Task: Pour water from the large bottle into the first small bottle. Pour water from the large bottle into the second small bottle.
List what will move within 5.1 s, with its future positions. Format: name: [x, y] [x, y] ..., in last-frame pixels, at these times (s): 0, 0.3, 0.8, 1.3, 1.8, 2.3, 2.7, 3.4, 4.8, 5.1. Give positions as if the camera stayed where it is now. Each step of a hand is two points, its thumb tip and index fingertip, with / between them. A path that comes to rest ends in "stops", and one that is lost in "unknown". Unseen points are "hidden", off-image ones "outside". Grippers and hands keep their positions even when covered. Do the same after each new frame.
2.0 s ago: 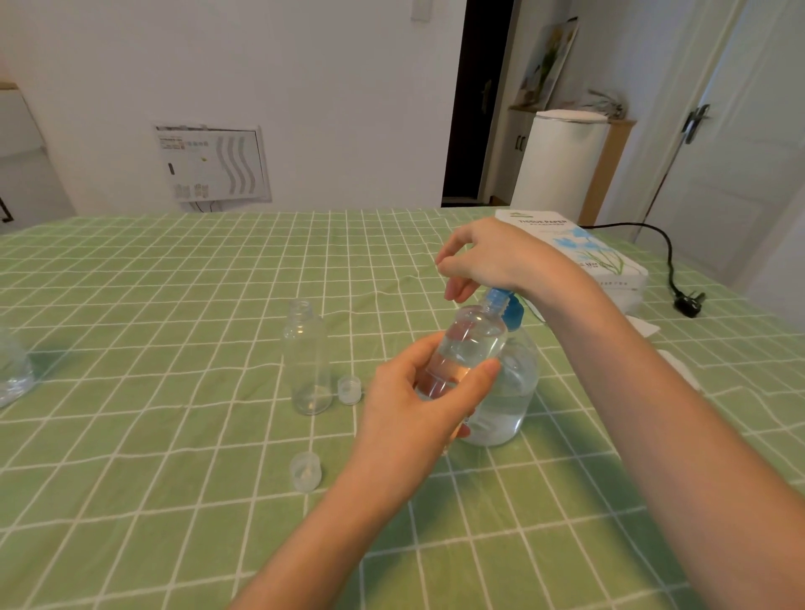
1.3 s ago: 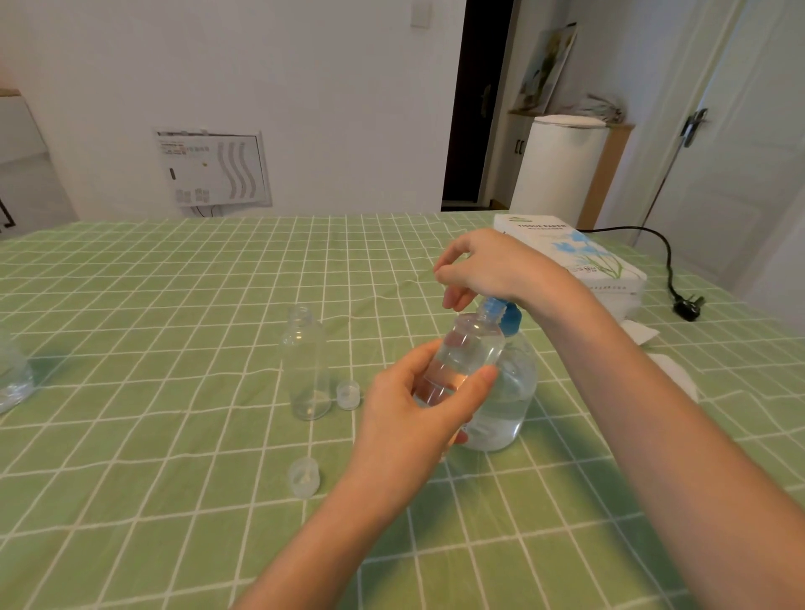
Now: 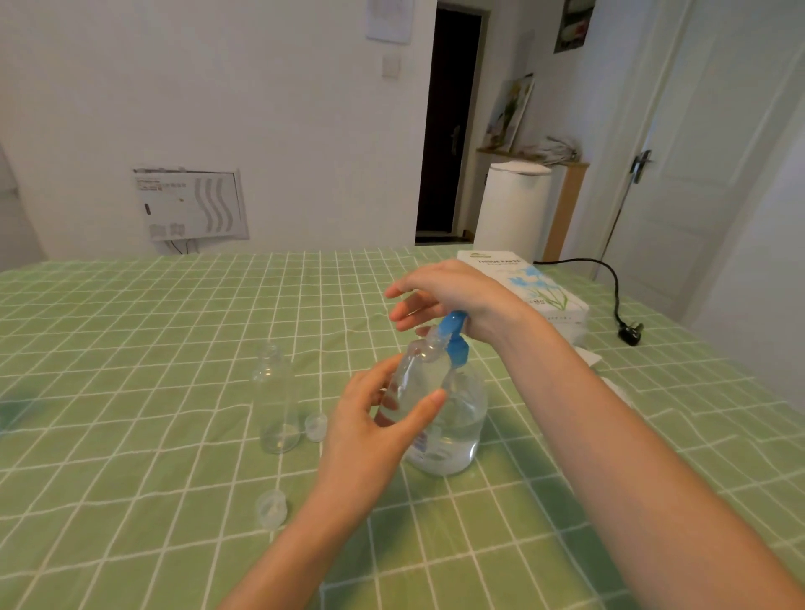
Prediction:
small clear plastic bottle: [415, 381] [411, 392] [381, 430] [177, 424] [162, 438] stops
small clear plastic bottle: [275, 400] [275, 400] [275, 400] [275, 400] [275, 400] [275, 400] [275, 400] [268, 387] [414, 380] [420, 380]
left hand: [443, 400]/[421, 352] [446, 402]/[428, 360] [411, 431]/[395, 387] [209, 406]/[184, 372] [194, 430]/[173, 406] [202, 455]/[139, 432] [250, 455]/[232, 438] [291, 376]/[258, 362] [440, 384]/[433, 368] [447, 385]/[439, 369]
right hand: [395, 291]/[385, 300] [408, 306]/[401, 316] [432, 300]/[408, 369] [436, 301]/[409, 363] [435, 302]/[412, 356] [435, 300]/[409, 357] [436, 298]/[411, 362] [436, 301]/[417, 369] [425, 281]/[415, 314] [389, 277]/[390, 313]

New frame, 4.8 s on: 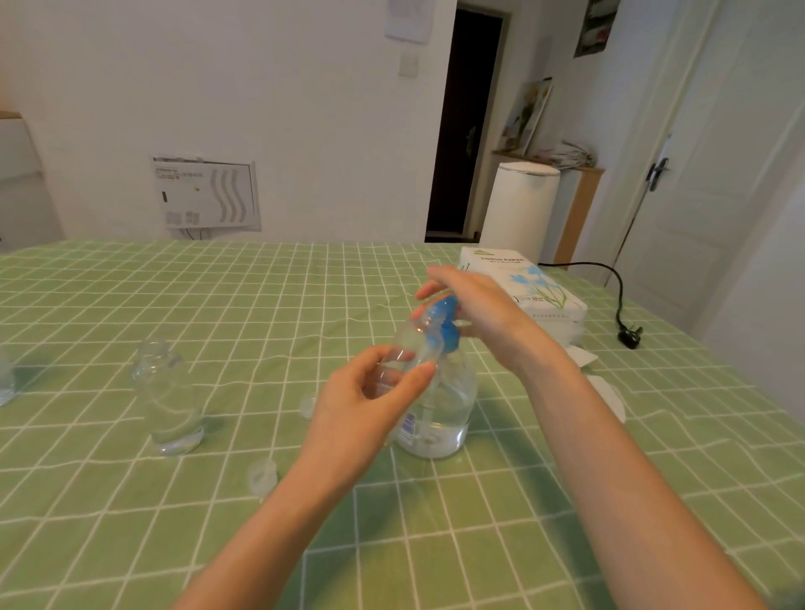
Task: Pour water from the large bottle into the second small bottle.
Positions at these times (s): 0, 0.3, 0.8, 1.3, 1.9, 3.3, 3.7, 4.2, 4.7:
right hand: [423, 269]/[411, 301] [389, 264]/[388, 299] [394, 292]/[390, 319] [394, 296]/[392, 320] [394, 304]/[392, 326] [391, 292]/[389, 313] [392, 300]/[387, 320] [389, 297]/[387, 306] [387, 290]/[392, 303]

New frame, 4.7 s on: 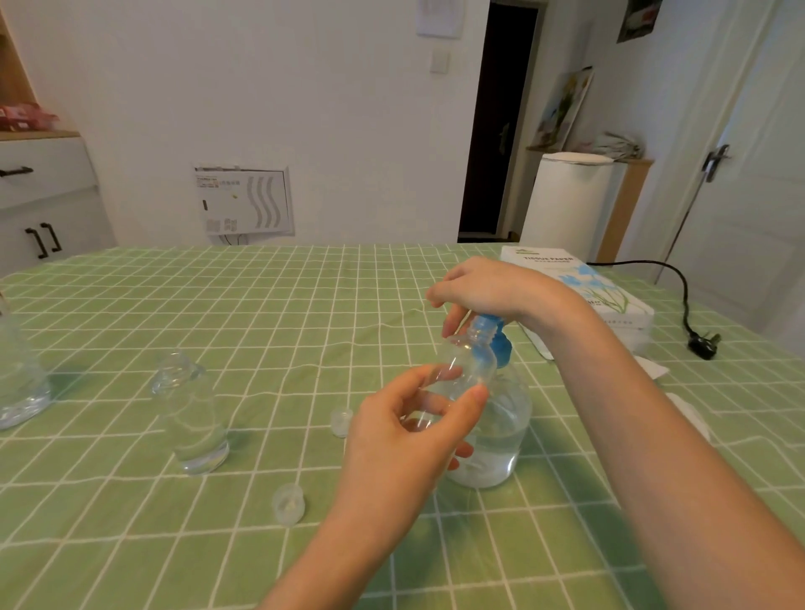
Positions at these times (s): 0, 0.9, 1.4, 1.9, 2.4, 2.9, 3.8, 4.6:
right hand: [424, 294]/[429, 308] [428, 285]/[427, 298] [431, 267]/[431, 319] [434, 321]/[424, 340] [432, 274]/[438, 301] [431, 288]/[429, 330] [431, 302]/[424, 325] [426, 306]/[426, 314]

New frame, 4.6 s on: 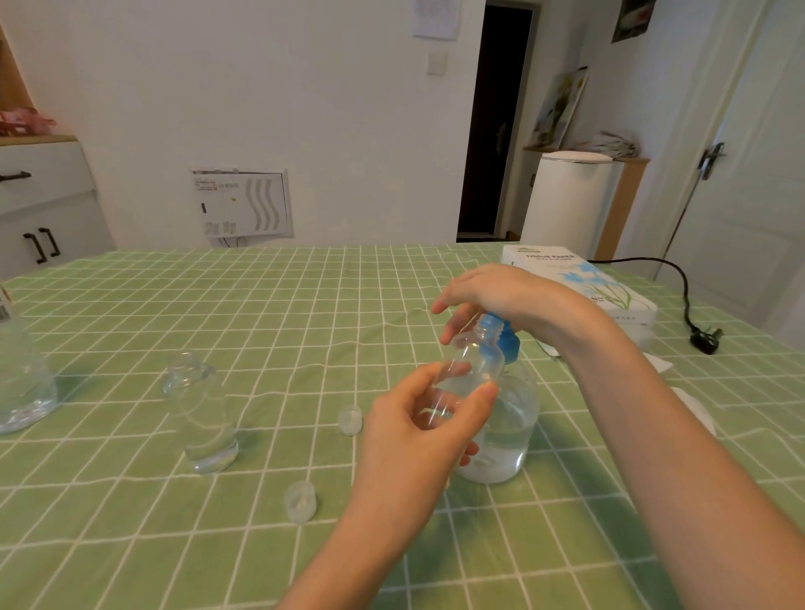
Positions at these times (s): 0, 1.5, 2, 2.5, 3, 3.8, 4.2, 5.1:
right hand: [434, 303]/[433, 311] [436, 301]/[433, 301] [433, 312]/[429, 317] [432, 312]/[433, 316] [432, 297]/[431, 314] [432, 277]/[437, 300] [431, 270]/[433, 311] [437, 293]/[433, 319]

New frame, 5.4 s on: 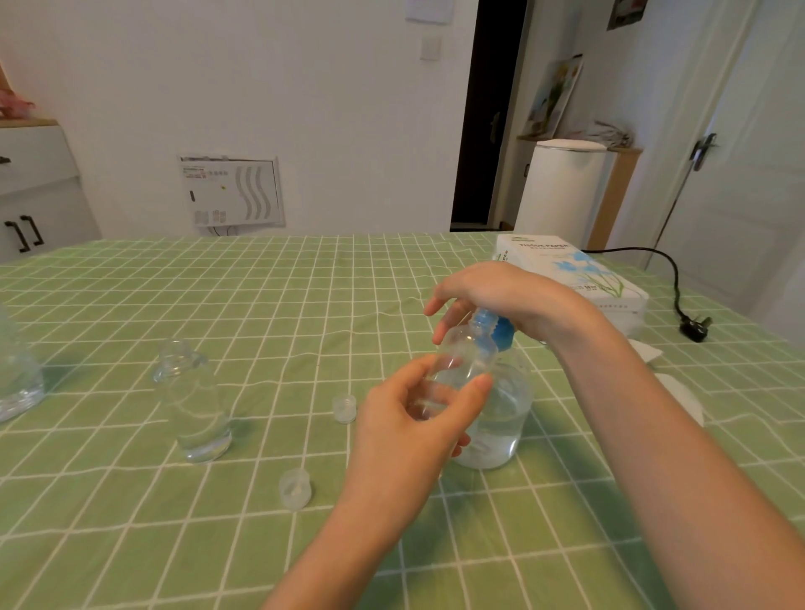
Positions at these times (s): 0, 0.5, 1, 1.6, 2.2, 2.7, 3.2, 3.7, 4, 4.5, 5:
right hand: [435, 301]/[423, 315] [432, 287]/[425, 309] [425, 284]/[422, 313] [434, 298]/[419, 317] [433, 294]/[427, 308] [429, 308]/[420, 319] [425, 285]/[423, 303] [424, 307]/[421, 314] [429, 285]/[423, 293] [435, 309]/[411, 313] [436, 296]/[417, 303]

